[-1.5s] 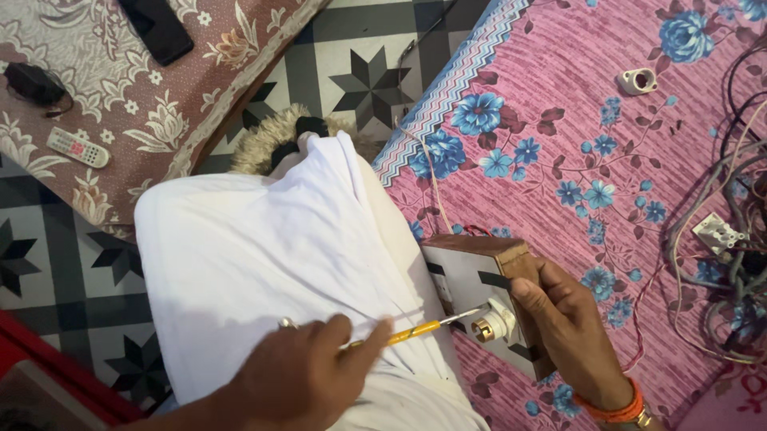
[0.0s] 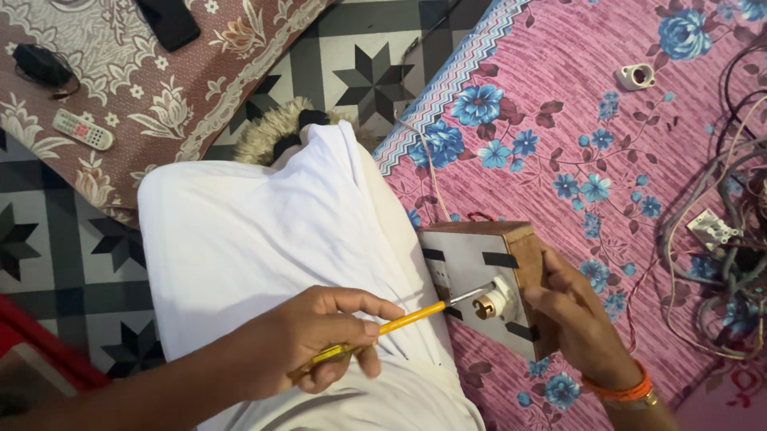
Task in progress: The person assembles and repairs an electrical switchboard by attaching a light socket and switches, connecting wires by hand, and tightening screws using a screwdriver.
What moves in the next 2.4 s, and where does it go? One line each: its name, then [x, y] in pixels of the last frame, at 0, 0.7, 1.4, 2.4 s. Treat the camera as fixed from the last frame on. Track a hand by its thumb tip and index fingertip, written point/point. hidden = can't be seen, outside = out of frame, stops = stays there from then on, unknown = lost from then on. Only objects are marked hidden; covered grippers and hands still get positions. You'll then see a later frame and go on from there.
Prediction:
yellow screwdriver: [401, 322] [403, 319] [414, 301] [417, 306]
left hand: [367, 337]/[397, 328] [364, 333]/[386, 322] [362, 344]/[385, 307] [369, 343]/[394, 316]
right hand: [522, 303]/[511, 249] [526, 289]/[503, 254] [523, 282]/[505, 253] [522, 277]/[506, 250]

